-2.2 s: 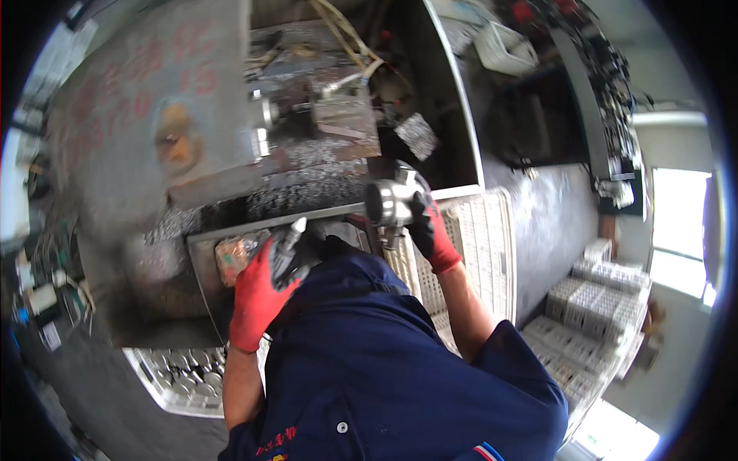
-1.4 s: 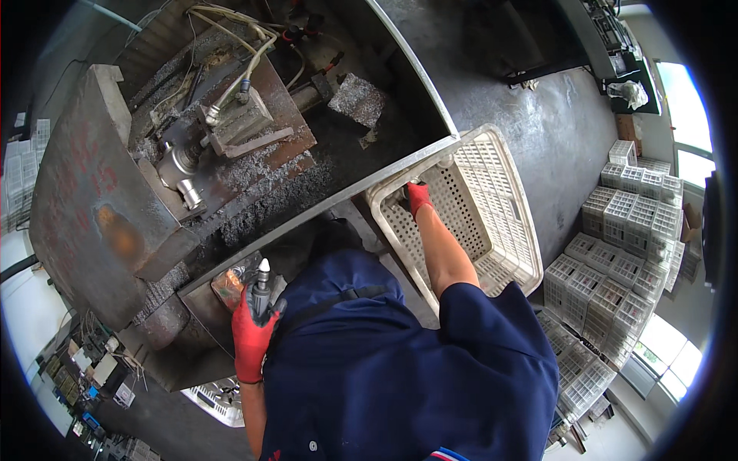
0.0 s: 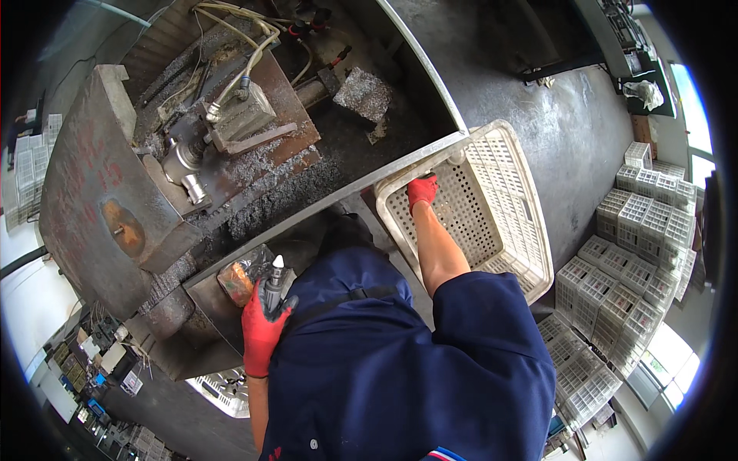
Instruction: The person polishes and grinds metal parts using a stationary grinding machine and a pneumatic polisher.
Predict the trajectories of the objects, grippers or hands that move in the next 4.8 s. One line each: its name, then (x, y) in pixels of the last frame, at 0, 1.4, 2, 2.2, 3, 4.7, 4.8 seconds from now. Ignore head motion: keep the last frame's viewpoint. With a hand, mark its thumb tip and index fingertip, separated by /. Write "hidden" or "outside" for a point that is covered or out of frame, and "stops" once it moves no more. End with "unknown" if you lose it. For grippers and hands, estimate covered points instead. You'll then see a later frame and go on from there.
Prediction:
pneumatic polisher with white tip: (274, 286) (251, 341) (276, 370) (273, 372) (274, 361) (281, 361) (286, 367)
left hand: (289, 306)/(263, 278) (272, 346)/(238, 338) (288, 364)/(268, 372) (282, 367)/(266, 375) (286, 356)/(273, 358) (294, 364)/(274, 362) (296, 367)/(276, 365)
right hand: (409, 173)/(430, 173) (215, 166)/(223, 157) (227, 123)/(224, 125) (229, 127)/(224, 135) (212, 162)/(218, 164) (239, 357)/(211, 344) (249, 376)/(223, 368)

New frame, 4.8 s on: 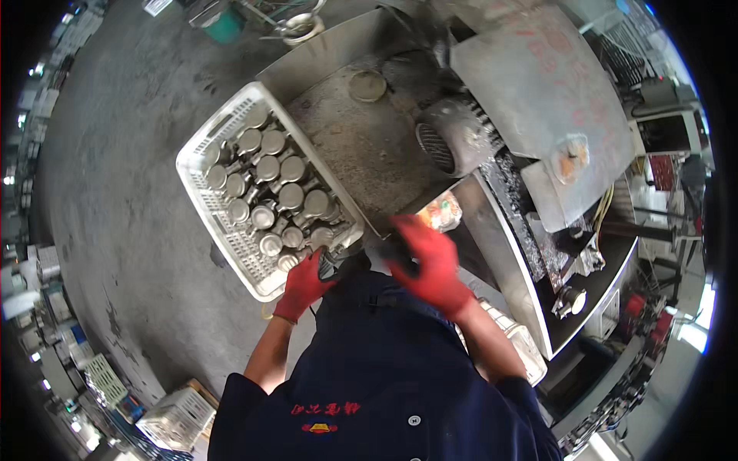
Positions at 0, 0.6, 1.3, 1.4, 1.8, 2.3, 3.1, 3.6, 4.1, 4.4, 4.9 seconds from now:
pneumatic polisher with white tip: (329, 263) (299, 304) (332, 278) (346, 273) (400, 256) (418, 246) (415, 236) (428, 228) (426, 236) (445, 243) (500, 263)
silver metal housing with side port: hidden (290, 235) (345, 226) (436, 242) (578, 268) (569, 212) (571, 208) stops
left hand: (337, 277)/(324, 248) (312, 317)/(294, 293) (339, 300)/(333, 267) (353, 296)/(349, 263) (396, 281)/(400, 248) (415, 271)/(417, 239) (412, 257)/(415, 221) (424, 247)/(431, 212) (418, 258)/(422, 220) (440, 268)/(442, 233) (494, 283)/(499, 251)
right hand: (407, 262)/(413, 224) (301, 240)/(299, 215) (356, 231)/(361, 197) (440, 240)/(444, 201) (538, 274)/(534, 260) (546, 213)/(536, 209) (542, 212)/(537, 210) (547, 214)/(544, 211) (544, 213)/(540, 210) (559, 290)/(573, 290) (558, 292)/(584, 290)

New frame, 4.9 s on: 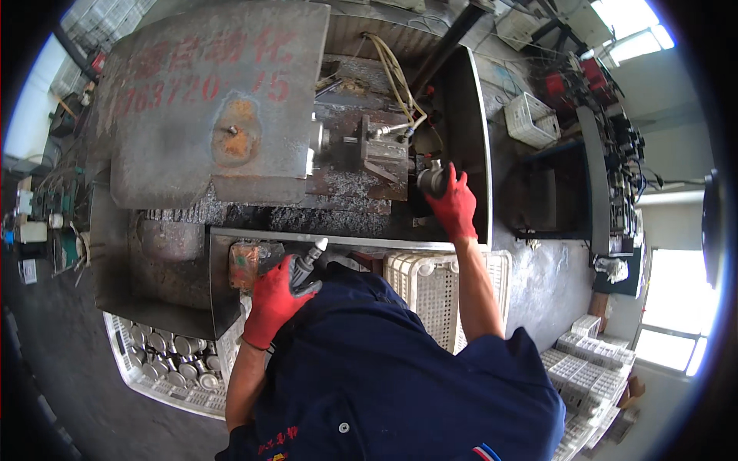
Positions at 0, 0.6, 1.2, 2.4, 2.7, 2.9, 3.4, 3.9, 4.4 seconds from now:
pneumatic polisher with white tip: (306, 265) (324, 235) (325, 239) (295, 307) (300, 317) (299, 325) (313, 331) (305, 340) (236, 358)
silver metal housing with side port: (435, 181) (368, 189) (364, 190) (468, 287) (424, 303) (410, 289) (403, 278) hidden hidden
left hand: (316, 286)/(294, 258) (334, 262)/(310, 226) (336, 259)/(314, 228) (296, 327)/(291, 292) (301, 340)/(302, 307) (303, 345)/(300, 313) (326, 350)/(310, 318) (320, 357)/(295, 326) (257, 376)/(224, 354)
right hand: (424, 195)/(451, 163) (375, 215)/(382, 189) (371, 210)/(378, 191) (464, 300)/(481, 275) (414, 313)/(434, 290) (403, 301)/(414, 277) (395, 291)/(406, 269) (405, 283)/(411, 269) (396, 271)/(395, 255)

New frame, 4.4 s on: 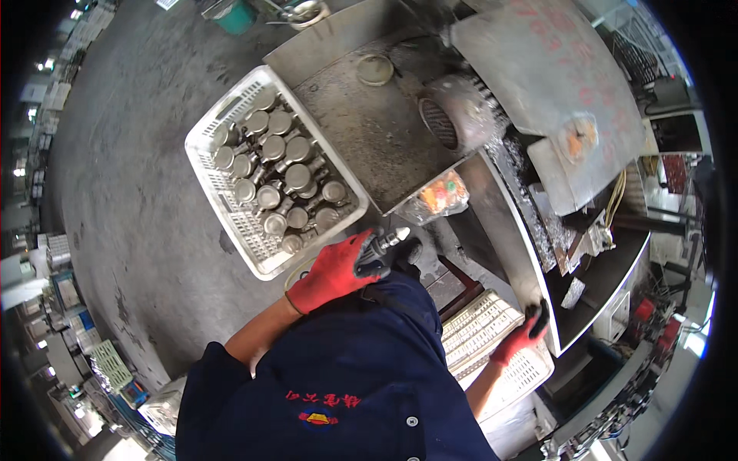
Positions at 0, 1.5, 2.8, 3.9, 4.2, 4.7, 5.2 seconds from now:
pneumatic polisher with white tip: (379, 245) (344, 222) (460, 228) (446, 224) (448, 226) (453, 230) (445, 226)
silver metal housing with side port: hidden hidden (567, 198) (566, 208) (563, 229) (580, 297) (582, 301)
silver metal housing with side port: hidden (559, 139) (576, 140) stops
left hand: (380, 279)/(371, 231) (357, 246)/(344, 204) (457, 254)/(464, 217) (447, 250)/(447, 214) (447, 252)/(449, 217) (450, 254)/(456, 217) (443, 253)/(447, 214)
right hand: (530, 311)/(537, 301) (544, 156)/(585, 127) (556, 211)/(551, 208) (544, 221)/(544, 216) (550, 249)/(558, 253) (565, 314)/(574, 318) (558, 201)/(593, 191)

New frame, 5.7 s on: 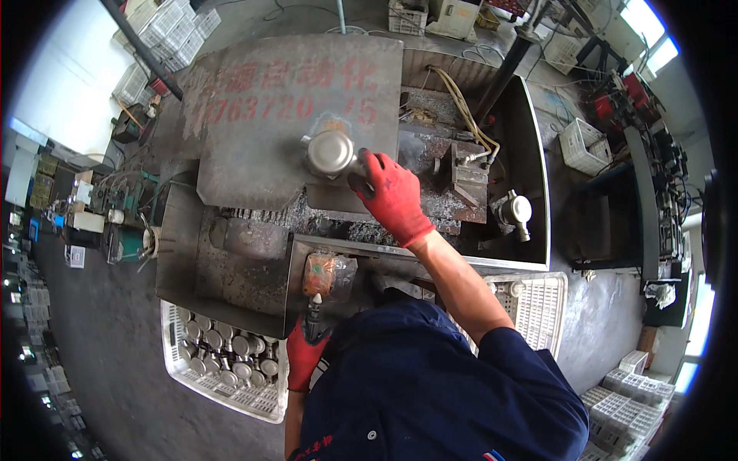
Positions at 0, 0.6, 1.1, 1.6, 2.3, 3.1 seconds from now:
pneumatic polisher with white tip: (312, 319) (319, 315) (324, 310) (332, 307) (330, 296) (354, 275)
silver metal housing with side port: (331, 153) (415, 187) (400, 163) (403, 161) (405, 162) (392, 163)
left hand: (331, 332)/(313, 317) (335, 327)/(309, 306) (338, 323)/(315, 300) (342, 320)/(320, 301) (341, 312)/(318, 284) (364, 293)/(346, 268)
right hand: (356, 181)/(366, 149) (426, 205)/(421, 203) (402, 182)/(397, 183) (400, 185)/(399, 186) (404, 184)/(401, 181) (501, 220)/(523, 196)

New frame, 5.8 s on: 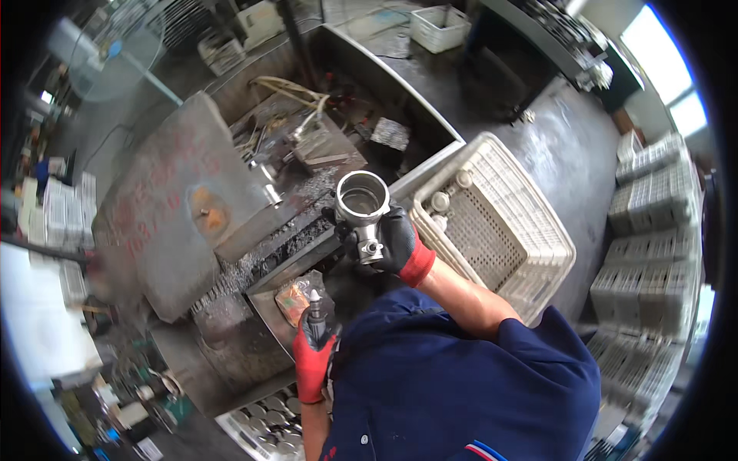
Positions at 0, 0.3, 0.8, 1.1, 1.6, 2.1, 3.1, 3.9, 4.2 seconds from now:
pneumatic polisher with white tip: (315, 317) (332, 314) (361, 301) (368, 303) (372, 303) (373, 304) (332, 367) (312, 375) (299, 382)
silver metal housing with side port: (362, 204) (420, 221) (480, 218) (468, 206) (461, 205) (460, 202) hidden hidden hidden
left hand: (337, 332)/(311, 307) (349, 331)/(328, 306) (374, 320)/(349, 295) (387, 316)/(360, 295) (391, 316)/(363, 294) (394, 313)/(361, 297) (353, 359)/(322, 360) (332, 376)/(300, 380) (316, 377)/(287, 384)
right hand: (380, 188)/(346, 192) (455, 212)/(427, 205) (473, 228)/(479, 202) (469, 216)/(460, 200) (464, 218)/(452, 200) (460, 215)/(457, 196) (283, 174)/(281, 177) (289, 162)/(280, 170) (295, 170)/(288, 168)

